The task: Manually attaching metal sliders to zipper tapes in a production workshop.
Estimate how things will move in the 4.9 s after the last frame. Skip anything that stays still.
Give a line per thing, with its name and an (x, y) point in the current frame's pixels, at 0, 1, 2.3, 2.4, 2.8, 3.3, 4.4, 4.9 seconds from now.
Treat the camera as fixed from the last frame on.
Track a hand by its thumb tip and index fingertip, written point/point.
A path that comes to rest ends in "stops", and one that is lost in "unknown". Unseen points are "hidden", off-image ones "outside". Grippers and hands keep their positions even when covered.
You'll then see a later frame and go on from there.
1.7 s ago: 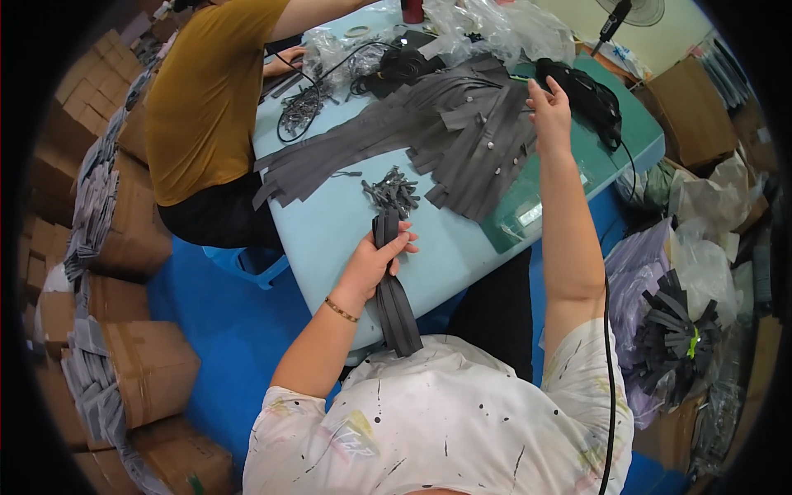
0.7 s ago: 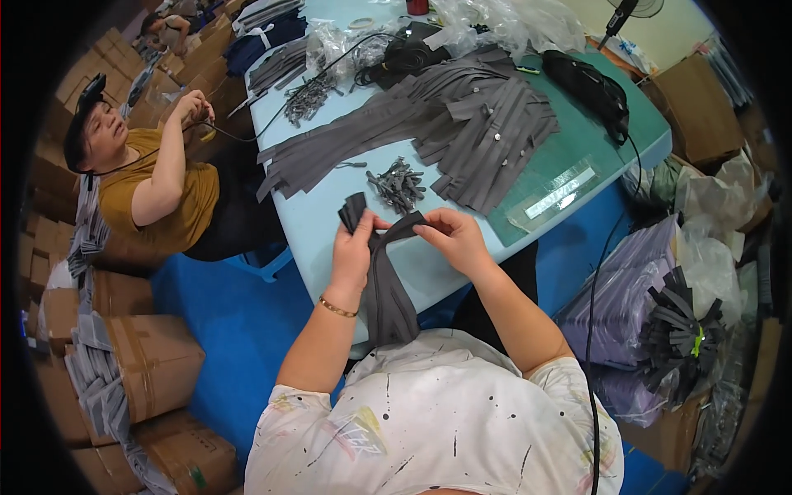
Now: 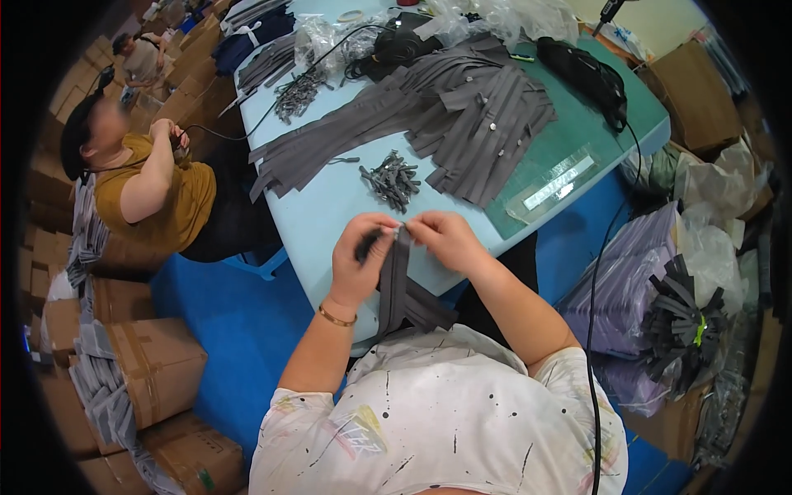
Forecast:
bundle of gray zipper tapes: (408, 295) (378, 280) (378, 278) (373, 276) (371, 273) (372, 274) (378, 281) (379, 282)
metal zipper slider: hidden (412, 188) (393, 214) (391, 217) (382, 212) (390, 218) (399, 221) (400, 220)
left hand: (398, 240)/(393, 230) (388, 219)/(387, 214) (383, 220)/(381, 216) (378, 218)/(375, 211) (376, 217)/(376, 205) (384, 222)/(387, 211) (394, 230)/(390, 228) (395, 231)/(393, 230)
right hand: (410, 228)/(407, 235) (417, 192)/(416, 187) (401, 218)/(403, 206) (399, 224)/(398, 213) (397, 221)/(392, 211) (399, 227)/(398, 218) (408, 228)/(398, 215) (410, 228)/(401, 214)

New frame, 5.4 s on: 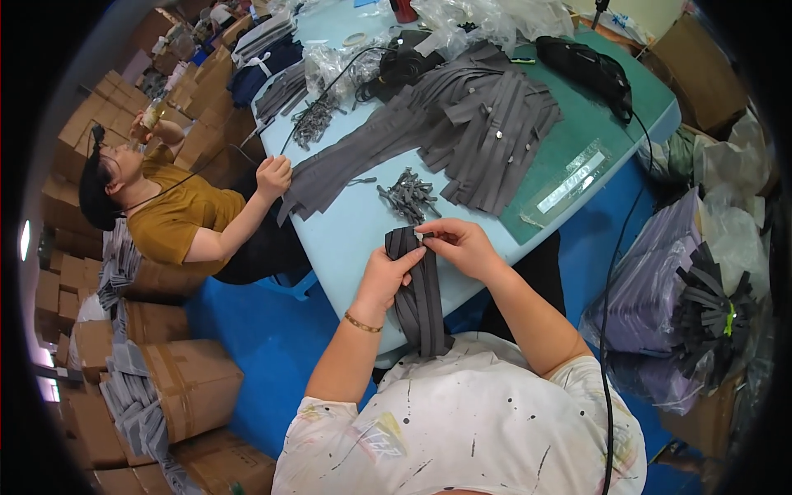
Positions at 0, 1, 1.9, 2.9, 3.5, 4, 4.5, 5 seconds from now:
bundle of gray zipper tapes: (406, 301) (424, 296) (411, 306) (409, 299) (411, 301) (407, 296) (408, 305) (413, 289)
gray zipper tape: (428, 297) (436, 299) (422, 305) (420, 295) (421, 299) (420, 297) (462, 181) hidden
metal zipper slider: (420, 235) hidden hidden (422, 231) (424, 239) (423, 239) (498, 134) hidden
left hand: (422, 250)/(419, 250) (438, 246)/(437, 245) (425, 255)/(430, 254) (423, 244)/(428, 239) (423, 252)/(427, 248) (424, 250)/(422, 239) (434, 255)/(434, 254) (402, 232)/(410, 222)
right hand: (428, 243)/(419, 229) (442, 243)/(436, 232) (430, 247)/(430, 242) (426, 239)/(426, 231) (427, 247)/(428, 239) (428, 244)/(428, 239) (475, 154)/(470, 157) (557, 307)/(572, 308)

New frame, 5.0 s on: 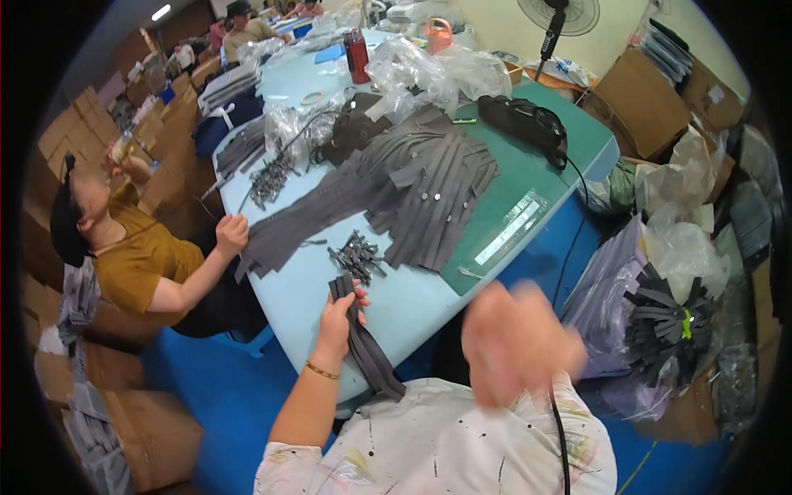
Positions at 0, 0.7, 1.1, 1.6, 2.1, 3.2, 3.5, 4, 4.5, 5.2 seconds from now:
bundle of gray zipper tapes: (363, 343) (368, 340) (365, 347) (357, 359) (354, 358) (351, 353) (349, 352) (349, 352) (349, 353) (351, 358)
gray zipper tape: hidden hidden hidden (368, 349) (368, 340) (366, 345) (365, 346) (377, 332) (372, 342) (377, 342)
metal zipper slider: hidden hidden hidden hidden hidden (355, 290) (358, 292) (333, 285) (357, 290) (361, 293)
left hand: (349, 291)/(356, 281) (359, 295)/(365, 290) (369, 302)/(368, 293) (370, 306)/(365, 300) (357, 303)/(355, 297) (359, 300)/(356, 297) (357, 298)/(355, 296) (338, 290)/(336, 283) (351, 297)/(350, 284) (358, 301)/(354, 298)
right hand: (476, 344)/(485, 343) (448, 487)/outside (371, 286)/(372, 261) (379, 301)/(373, 294) (377, 286)/(372, 278) (361, 280)/(355, 284) (361, 284)/(353, 284) (368, 279)/(370, 270) (361, 294)/(363, 294) (370, 300)/(364, 287)

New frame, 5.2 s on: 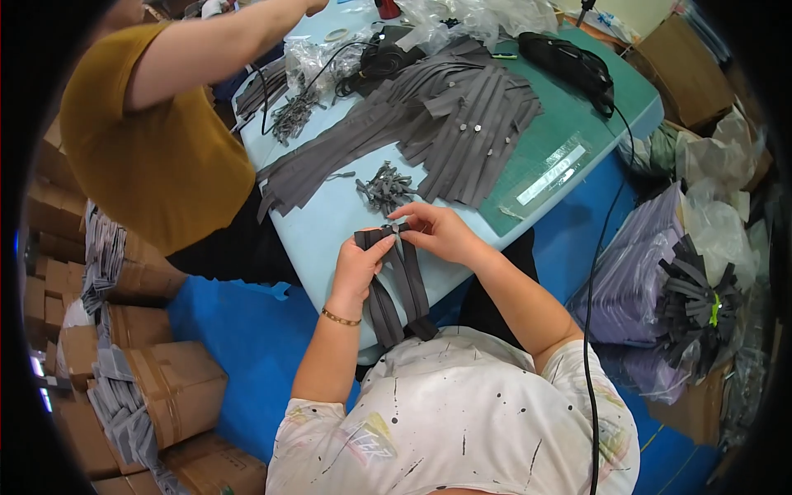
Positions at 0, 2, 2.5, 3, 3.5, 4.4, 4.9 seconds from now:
left hand: (391, 236)/(387, 233) (402, 242)/(404, 243) (402, 244)/(405, 242) (406, 247)/(407, 245) (408, 244)/(401, 237) (402, 241)/(400, 238) (400, 243)/(398, 239)

